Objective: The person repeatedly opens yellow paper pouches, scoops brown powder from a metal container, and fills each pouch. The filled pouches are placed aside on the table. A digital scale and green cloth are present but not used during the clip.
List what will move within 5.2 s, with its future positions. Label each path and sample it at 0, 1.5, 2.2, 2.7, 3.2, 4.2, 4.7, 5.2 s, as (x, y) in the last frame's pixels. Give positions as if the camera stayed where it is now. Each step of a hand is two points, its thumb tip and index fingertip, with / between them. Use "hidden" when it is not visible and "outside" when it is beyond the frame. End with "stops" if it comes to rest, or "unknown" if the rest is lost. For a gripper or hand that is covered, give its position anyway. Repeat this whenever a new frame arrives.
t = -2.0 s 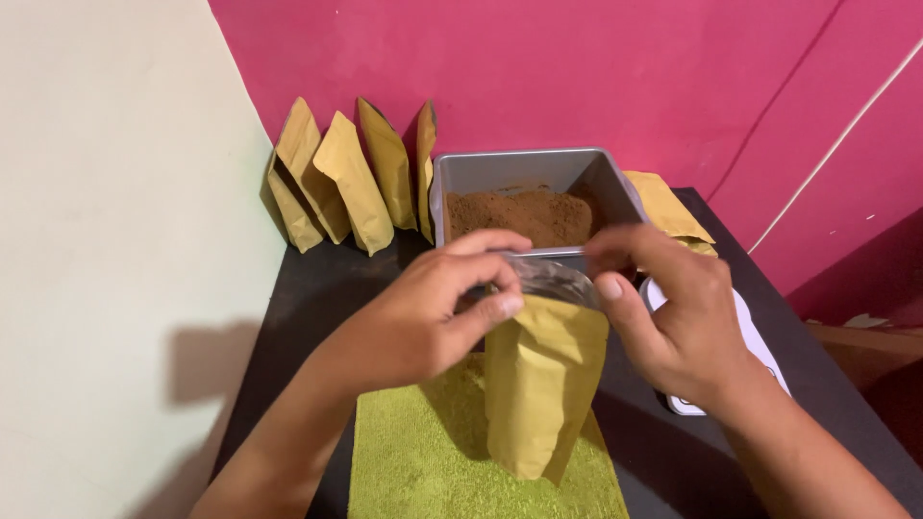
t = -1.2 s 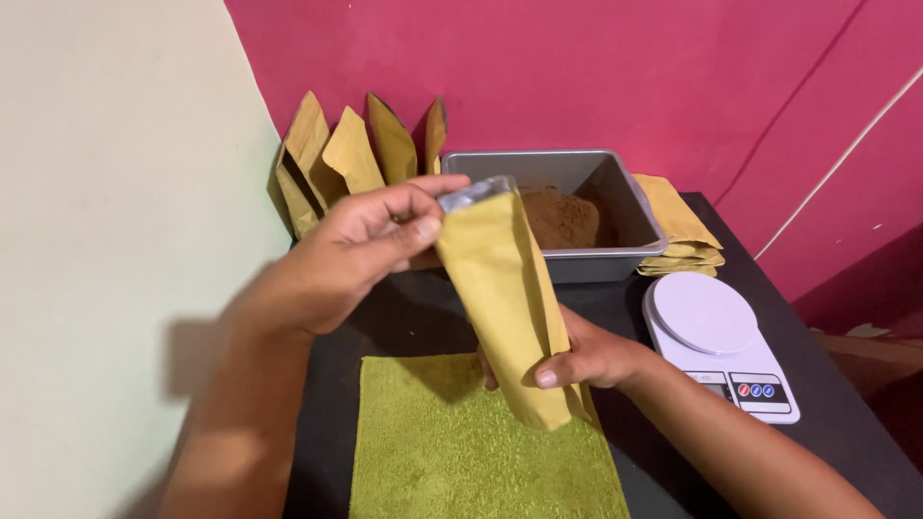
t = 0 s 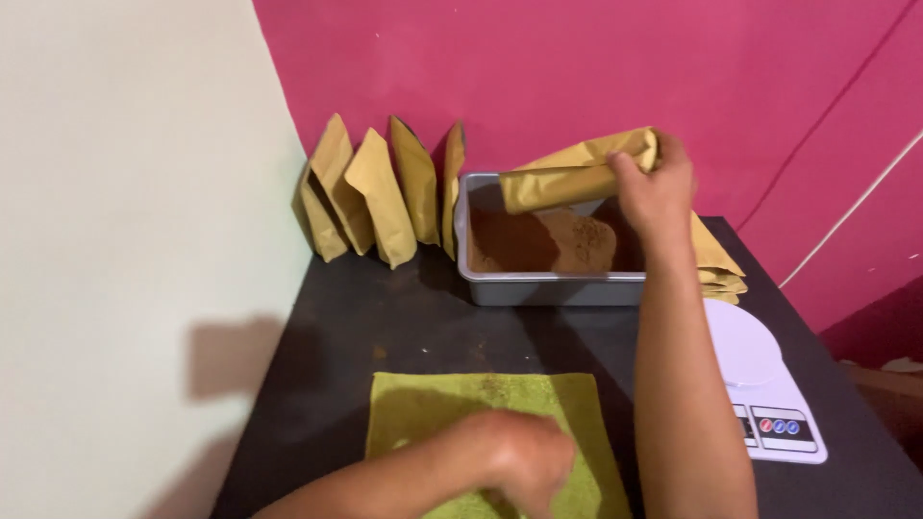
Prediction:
yellow paper pouch: (580, 172) (615, 168) (639, 182) (656, 183) (644, 179) (664, 182) (649, 188) (635, 213)
left hand: outside/(514, 508) outside outside outside outside outside outside outside
right hand: (614, 154)/(644, 132) (609, 162)/(650, 117) (657, 155)/(702, 126) (672, 159)/(718, 133) (674, 154)/(725, 126) (671, 165)/(729, 127) (654, 175)/(714, 131) (637, 197)/(689, 151)

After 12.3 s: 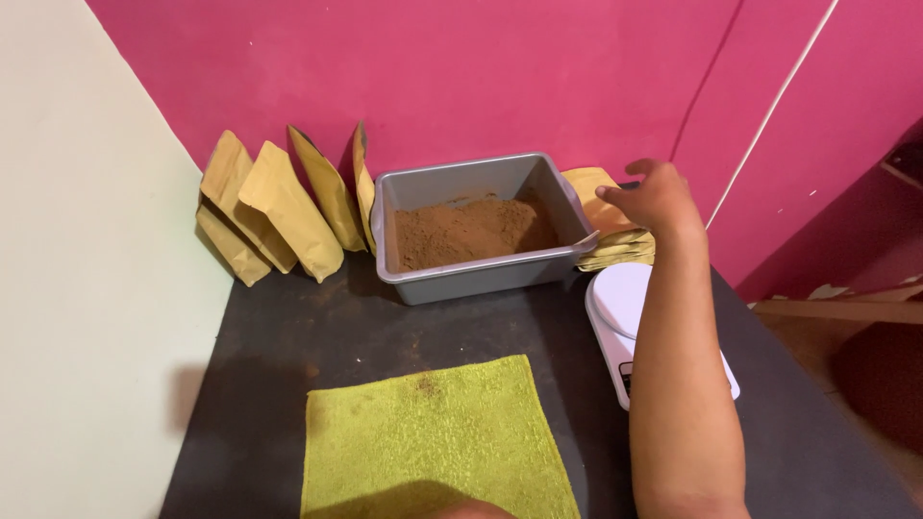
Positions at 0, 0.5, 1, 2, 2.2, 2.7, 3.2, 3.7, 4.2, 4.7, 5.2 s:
yellow paper pouch: (363, 185) (363, 185) (363, 185) (356, 196) (336, 186) (444, 332) (454, 299) (481, 278) (471, 280) (463, 290) (466, 293)
right hand: (600, 192)/(625, 173) (583, 178)/(608, 149) (566, 178)/(591, 140) (517, 202)/(533, 140) (498, 207)/(508, 145) (505, 235)/(502, 233) (508, 233)/(510, 249) (521, 231)/(507, 204) (520, 235)/(507, 213) (502, 238)/(473, 220) (500, 239)/(492, 239)

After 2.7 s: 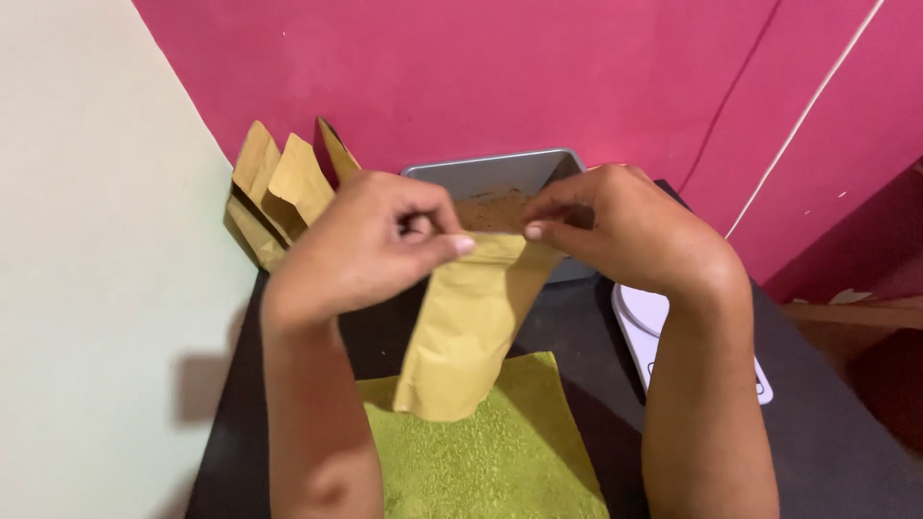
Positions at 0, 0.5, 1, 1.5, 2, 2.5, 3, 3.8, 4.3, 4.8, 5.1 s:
yellow paper pouch: (469, 323) (479, 292) (504, 272) (494, 274) (486, 283) (487, 286) (490, 300) (512, 275) (506, 254) (501, 212) (491, 180)
left hand: (467, 245)/(459, 258) (487, 235)/(470, 247) (490, 207)/(476, 221) (474, 227)/(460, 236) (496, 218)/(459, 256) (490, 236)/(494, 242) (471, 217)/(474, 231) (464, 261)/(539, 208) (487, 283)/(548, 231) (468, 283)/(513, 209) (493, 230)/(494, 164)
right hand: (530, 230)/(526, 228) (533, 228)/(534, 244) (545, 227)/(531, 200) (543, 230)/(530, 209) (525, 233)/(497, 215) (521, 234)/(514, 234) (529, 260)/(512, 268) (548, 204)/(543, 208) (559, 192)/(565, 207) (582, 173)/(587, 176) (542, 139)/(564, 82)

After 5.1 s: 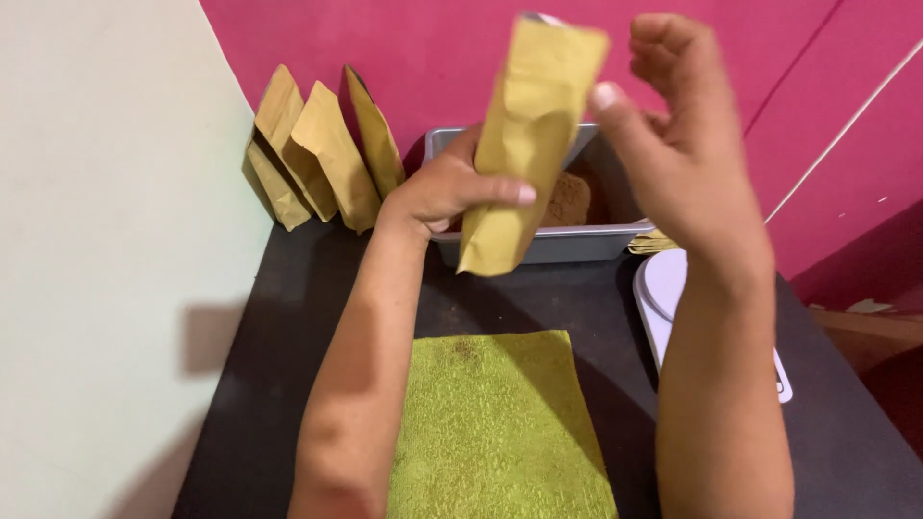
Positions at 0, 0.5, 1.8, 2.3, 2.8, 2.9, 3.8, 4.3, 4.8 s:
yellow paper pouch: (528, 144) (498, 81) (599, 144) (589, 146) (581, 151) (582, 150) (579, 155) (574, 154) (578, 145)
left hand: (526, 197)/(531, 128) (546, 92)/(488, 42) (453, 66)/(403, 31) (518, 148)/(478, 81) (519, 188)/(487, 119) (519, 190)/(488, 124) (544, 204)/(553, 181) (533, 178)/(543, 157) (524, 166)/(539, 173)
right hand: (597, 98)/(628, 35) (485, 212)/(482, 136) (627, 169)/(663, 145) (615, 146)/(651, 117) (600, 151)/(631, 123) (603, 150)/(636, 117) (586, 166)/(615, 136) (577, 152)/(624, 141) (575, 132)/(646, 79)

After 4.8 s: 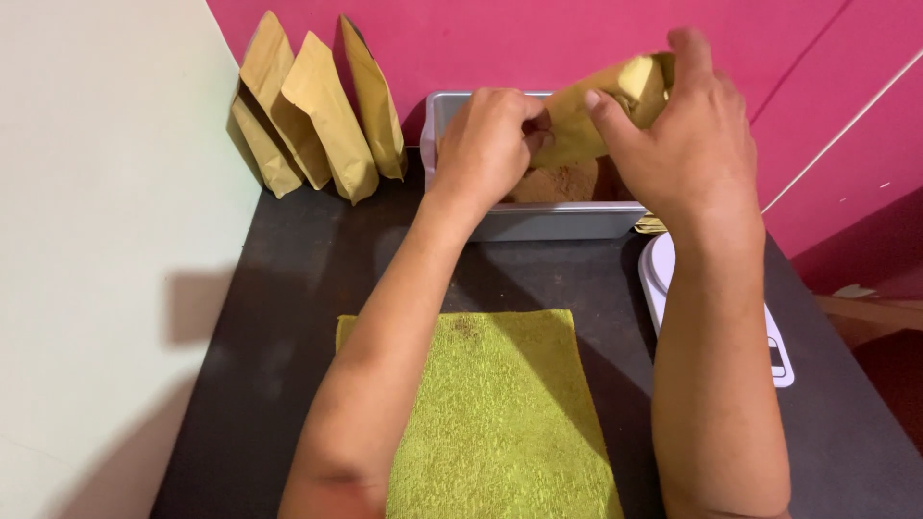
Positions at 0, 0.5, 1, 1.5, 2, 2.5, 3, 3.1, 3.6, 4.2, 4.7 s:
yellow paper pouch: (591, 112) (556, 54) (538, 72) (569, 88) (561, 92) (550, 93) (551, 115) (551, 115) (569, 105) (712, 107) (729, 109)
left hand: (531, 134)/(547, 142) (522, 100)/(520, 110) (498, 108)/(492, 115) (516, 121)/(514, 126) (507, 127)/(505, 128) (486, 119)/(491, 126) (484, 117)/(495, 119) (486, 115)/(498, 113) (499, 114)/(495, 98) (441, 89)/(431, 82) (275, 37)/(258, 38)
right hand: (592, 97)/(672, 39) (620, 58)/outside (687, 31)/outside (726, 6)/outside (658, 46)/outside (561, 143)/(611, 16) (576, 114)/(602, 99) (581, 111)/(601, 108) (631, 77)/(637, 70) (796, 109)/(801, 100) (800, 130)/(801, 120)

